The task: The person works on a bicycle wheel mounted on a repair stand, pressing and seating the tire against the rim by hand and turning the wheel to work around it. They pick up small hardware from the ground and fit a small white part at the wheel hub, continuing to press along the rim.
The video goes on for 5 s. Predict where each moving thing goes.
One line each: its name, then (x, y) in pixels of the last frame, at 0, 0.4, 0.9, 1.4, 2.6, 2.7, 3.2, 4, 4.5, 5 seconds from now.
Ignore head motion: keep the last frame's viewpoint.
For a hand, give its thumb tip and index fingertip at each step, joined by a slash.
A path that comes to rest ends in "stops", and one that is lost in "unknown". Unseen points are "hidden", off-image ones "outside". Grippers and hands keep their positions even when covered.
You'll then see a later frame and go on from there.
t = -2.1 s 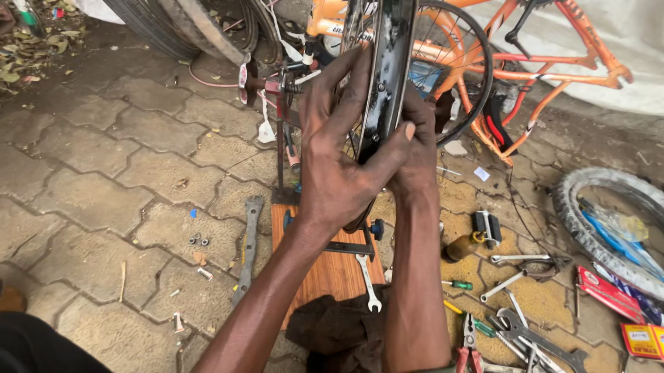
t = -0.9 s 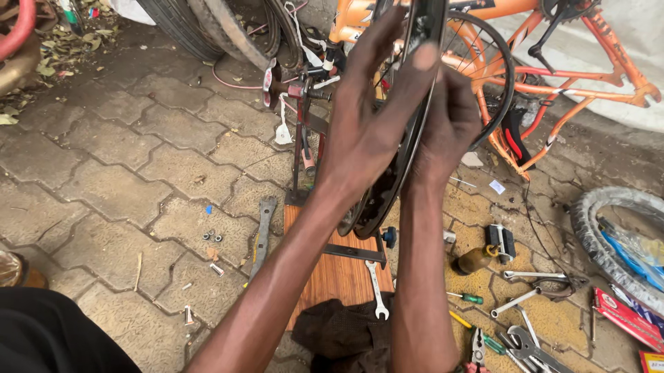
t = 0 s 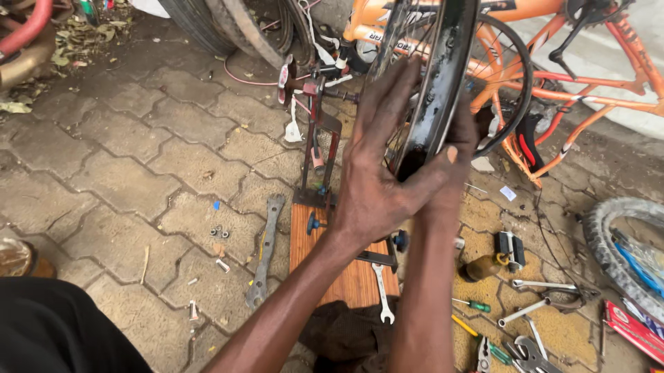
black spoked bicycle wheel: (425, 104) (426, 113) (437, 112) (447, 116) (435, 130) (441, 136) (420, 139) (424, 172) (426, 179) (420, 183)
round silver spoke wrench: hidden (413, 96) hidden hidden hidden hidden (522, 88) hidden hidden hidden
left hand: (444, 161)/(401, 79) (443, 163)/(385, 78) (468, 129)/(430, 51) (479, 171)/(434, 74) (421, 69)/(416, 70) (473, 102)/(441, 60) (356, 169)/(371, 205) (375, 181)/(374, 186) (402, 201)/(388, 201) (419, 207)/(394, 206)
right hand: (444, 108)/(452, 79) (426, 96)/(435, 96) (435, 96)/(446, 77) (450, 129)/(448, 107) (442, 107)/(451, 85) (459, 102)/(459, 87) (501, 89)/(503, 96) (493, 103)/(500, 102) (497, 98)/(507, 87) (501, 100)/(511, 89)

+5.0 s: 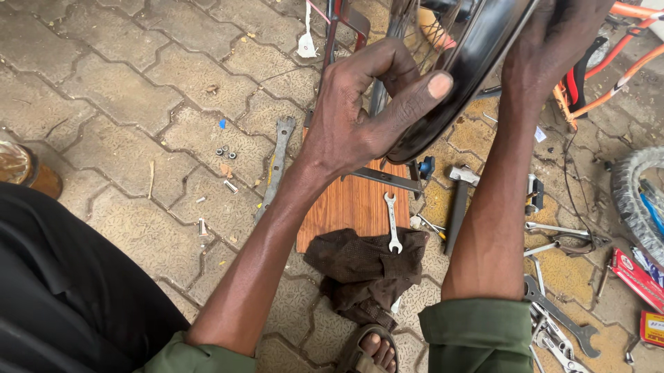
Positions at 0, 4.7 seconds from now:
left hand: (443, 91)/(414, 98) (388, 119)/(378, 148)

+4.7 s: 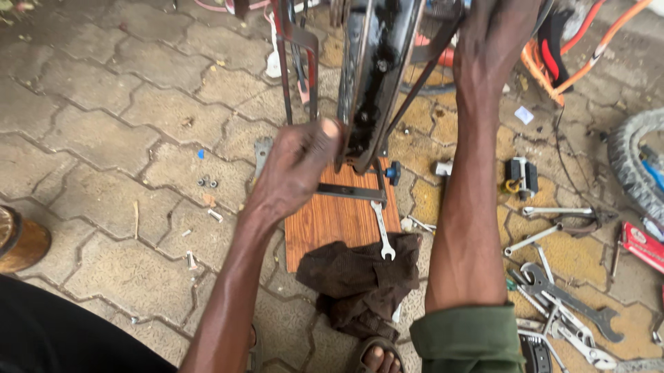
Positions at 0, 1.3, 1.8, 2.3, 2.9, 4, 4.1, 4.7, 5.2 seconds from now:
black spoked bicycle wheel: (373, 73) outside outside outside outside outside outside outside (399, 2)
left hand: (329, 132)/(337, 160) (437, 69)/outside (439, 55)/outside (437, 54)/outside (440, 43)/outside (433, 52)/outside (433, 53)/outside (435, 42)/outside outside

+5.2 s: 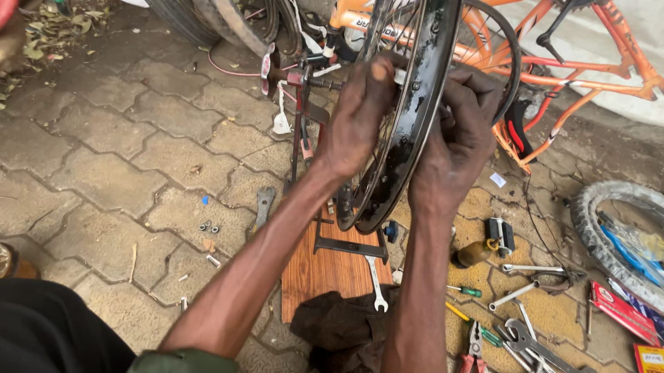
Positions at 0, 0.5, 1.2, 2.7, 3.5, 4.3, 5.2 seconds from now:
black spoked bicycle wheel: (405, 109) (401, 105) (415, 97) (404, 103) (404, 96) (409, 97) (402, 109)
round silver spoke wrench: (400, 77) (446, 99) hidden hidden (432, 120) hidden hidden
left hand: (378, 68)/(402, 80) (376, 84)/(372, 59) (446, 152)/(397, 59) (381, 118)/(376, 96) (423, 161)/(386, 79) (427, 157)/(388, 82) (394, 80)/(390, 129)
right hand: (414, 100)/(424, 85) (415, 91)/(431, 83) (420, 122)/(404, 114) (417, 95)/(417, 81) (429, 128)/(440, 109) (420, 120)/(418, 92) (396, 130)/(410, 129)

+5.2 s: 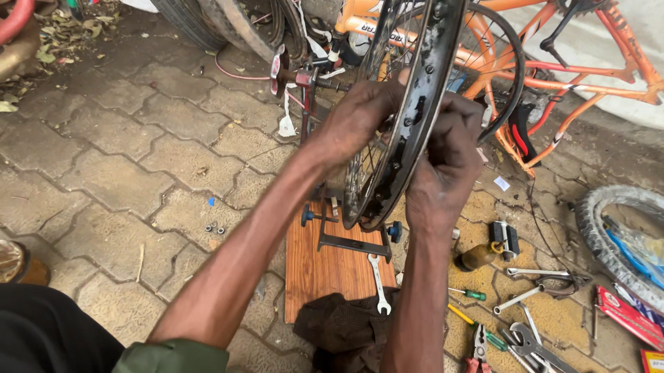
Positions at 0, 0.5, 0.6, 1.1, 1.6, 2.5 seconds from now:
black spoked bicycle wheel: (407, 109) (408, 110) (408, 108) (409, 108) (409, 115) (395, 148)
round silver spoke wrench: hidden (392, 107) (393, 101) (402, 89) (433, 127) (476, 180)
left hand: (400, 80)/(395, 129) (351, 78)/(400, 101) (364, 79)/(398, 93) (384, 76)/(399, 110) (441, 92)/(418, 24) (307, 146)/(319, 152)
right hand: (402, 128)/(415, 127) (393, 104)/(426, 98) (395, 101)/(432, 108) (403, 113)/(415, 115) (428, 135)/(431, 126) (510, 176)/(485, 162)

